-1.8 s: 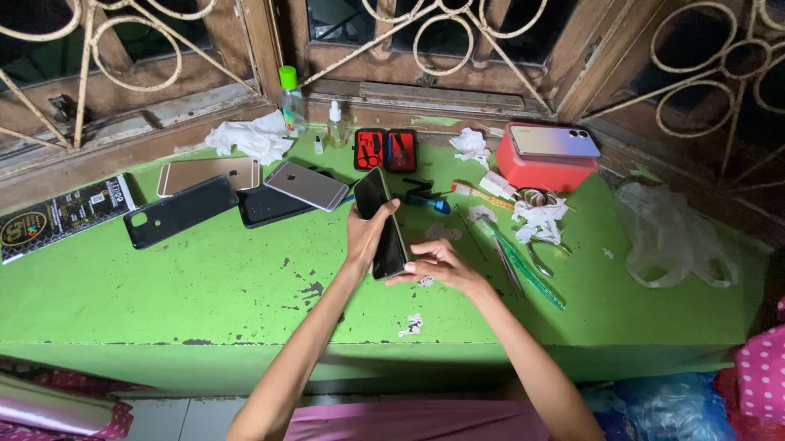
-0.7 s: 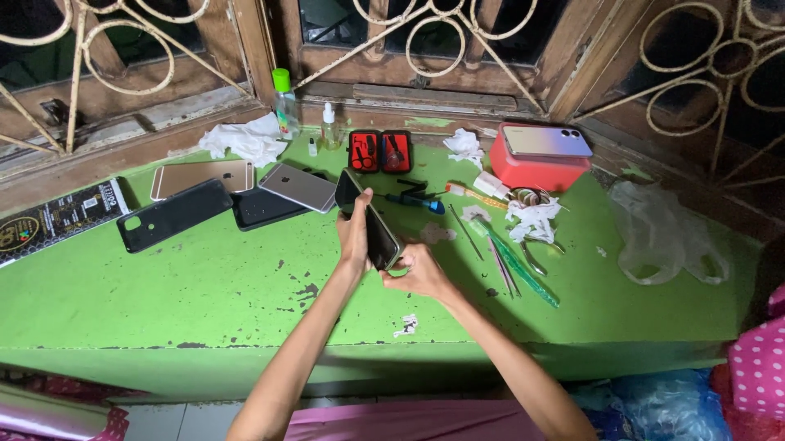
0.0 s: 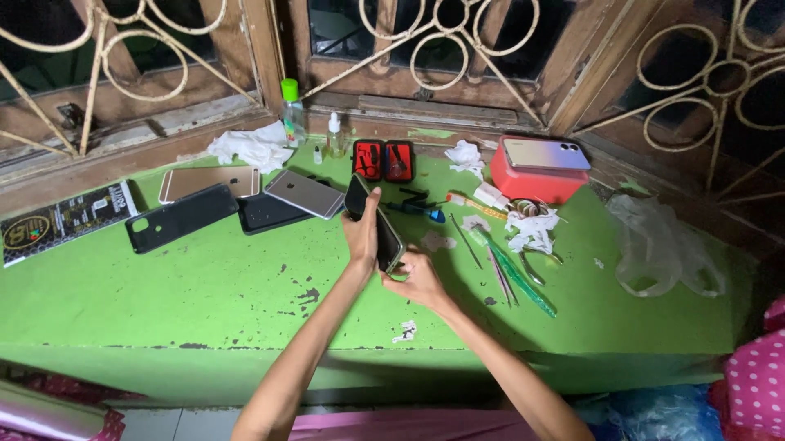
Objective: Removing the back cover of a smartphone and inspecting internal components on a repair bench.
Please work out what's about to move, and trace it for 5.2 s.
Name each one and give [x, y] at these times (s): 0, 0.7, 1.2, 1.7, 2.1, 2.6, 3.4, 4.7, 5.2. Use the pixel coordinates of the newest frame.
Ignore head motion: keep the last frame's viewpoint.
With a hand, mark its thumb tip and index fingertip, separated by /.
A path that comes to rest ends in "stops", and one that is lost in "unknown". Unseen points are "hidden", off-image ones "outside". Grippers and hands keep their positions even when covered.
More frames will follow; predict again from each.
smartphone in olive green case: [375, 224] [376, 229] [378, 229] [384, 230] [383, 230] [381, 231] [386, 232] [394, 247] [387, 247]
left hand: [386, 188]/[363, 208] [379, 188]/[359, 200] [376, 187]/[369, 198] [393, 197]/[367, 200] [394, 192]/[366, 197] [394, 192]/[360, 195] [398, 197]/[378, 198] [406, 220]/[419, 252] [400, 208]/[407, 250]
right hand: [380, 279]/[379, 262] [375, 282]/[379, 274] [379, 284]/[381, 278] [395, 277]/[392, 247] [396, 278]/[395, 246] [400, 280]/[397, 251] [409, 261]/[400, 239] [423, 229]/[439, 214] [410, 226]/[414, 202]

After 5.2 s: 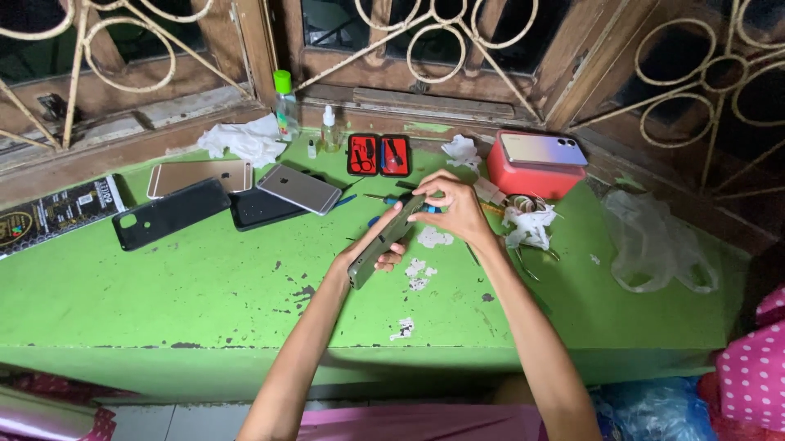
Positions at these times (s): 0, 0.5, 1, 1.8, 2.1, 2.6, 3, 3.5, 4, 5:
left hand: [398, 202]/[405, 244] [406, 206]/[414, 235] [392, 187]/[413, 229] [392, 194]/[409, 238] [394, 197]/[408, 240] [400, 202]/[419, 226] [392, 200]/[424, 220] [389, 202]/[412, 217] [388, 198]/[407, 212] [380, 195]/[408, 200]
right hand: [409, 221]/[413, 196] [412, 214]/[418, 194] [407, 213]/[413, 190] [409, 232]/[432, 217] [409, 233]/[433, 218] [410, 228]/[433, 214] [414, 224]/[424, 205] [412, 223]/[423, 205] [403, 217]/[413, 195] [394, 211]/[407, 194]

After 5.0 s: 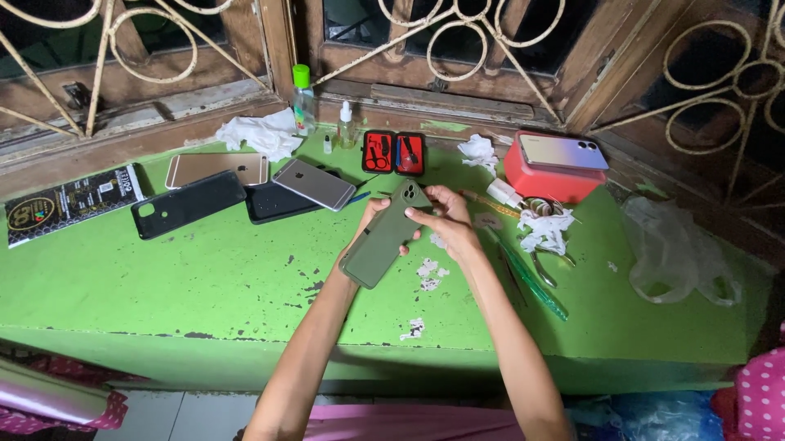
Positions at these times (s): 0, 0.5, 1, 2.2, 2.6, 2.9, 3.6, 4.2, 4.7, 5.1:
right hand: [406, 212]/[419, 196] [400, 218]/[414, 203] [401, 218]/[416, 205] [403, 224]/[403, 182] [407, 221]/[409, 181] [410, 226]/[411, 186] [404, 227]/[403, 188] [400, 222]/[403, 189] [405, 225]/[409, 197] [401, 229]/[405, 202]

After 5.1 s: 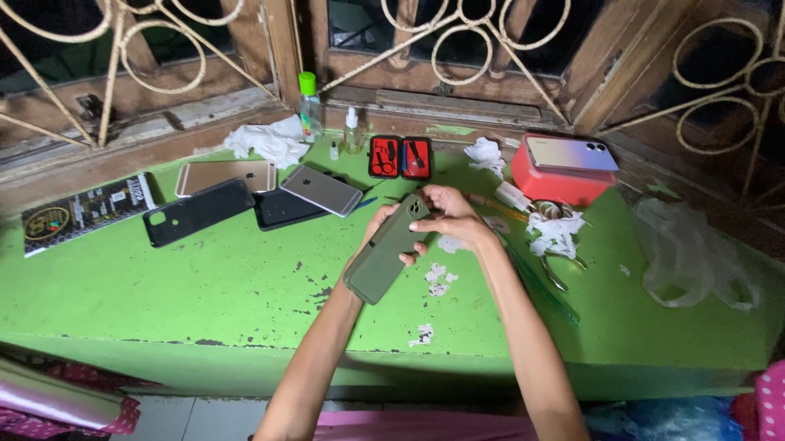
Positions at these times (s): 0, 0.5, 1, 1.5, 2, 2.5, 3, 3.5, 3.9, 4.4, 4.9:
left hand: [401, 205]/[427, 216] [405, 209]/[422, 220] [400, 205]/[410, 219] [396, 206]/[418, 210] [389, 205]/[415, 208] [391, 202]/[413, 212] [392, 203]/[417, 214] stops
right hand: [408, 232]/[412, 204] [417, 217]/[418, 205] [412, 212]/[410, 199] [412, 215]/[414, 201] [406, 213]/[412, 193] [404, 210]/[407, 191] [409, 215]/[417, 199] [406, 218]/[412, 207] [400, 218]/[412, 215] [394, 214]/[404, 206] [407, 234]/[403, 204]

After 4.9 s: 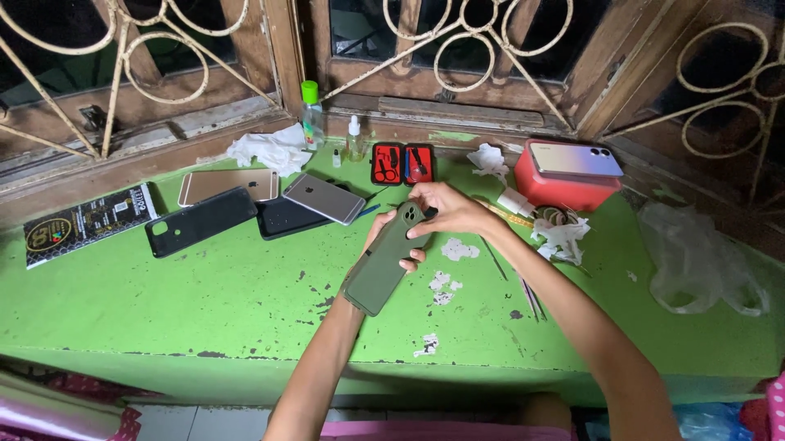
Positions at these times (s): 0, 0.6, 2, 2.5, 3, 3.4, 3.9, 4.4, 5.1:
smartphone in olive green case: [388, 258] [378, 252] [371, 249] [370, 251] [372, 251] [367, 251] [360, 245] [361, 239] [365, 233]
left hand: [395, 213]/[422, 221] [379, 208]/[418, 208] [371, 209]/[400, 206] [369, 209]/[397, 206] [366, 202]/[392, 198] [363, 206]/[388, 202] [344, 206]/[368, 203] [348, 202]/[375, 197] [349, 198]/[373, 206]
right hand: [408, 240]/[404, 211] [396, 228]/[399, 199] [390, 226]/[402, 198] [387, 225]/[404, 204] [390, 228]/[403, 204] [391, 237]/[390, 200] [379, 295]/[380, 264] [383, 278]/[379, 270] [386, 269]/[382, 254]

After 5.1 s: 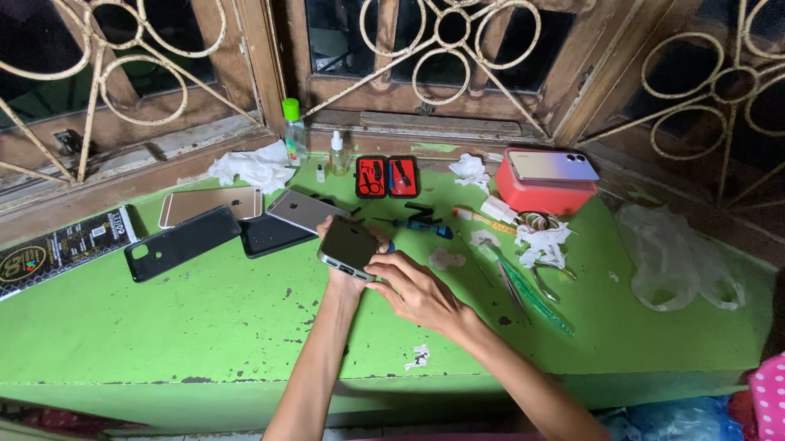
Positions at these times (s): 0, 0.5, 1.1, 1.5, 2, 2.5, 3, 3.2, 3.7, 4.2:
smartphone in olive green case: [350, 249] [356, 256] [384, 262] [374, 261] [383, 248] [404, 260] [398, 271] [394, 270] stops
left hand: [332, 214]/[357, 221] [323, 225]/[339, 236] [334, 212]/[342, 233] [301, 227]/[327, 241] [333, 214]/[361, 234] [427, 257]/[406, 245] [411, 229]/[420, 258] [403, 223]/[424, 267] [394, 221]/[419, 266] [403, 224]/[422, 269]
right hand: [371, 284]/[366, 269] [386, 288]/[379, 274] [421, 284]/[416, 270] [408, 291]/[408, 269] [412, 272]/[410, 256] [435, 253]/[431, 246] [428, 235]/[418, 219] [421, 227]/[415, 211] [413, 228]/[407, 215] [421, 234]/[414, 221]

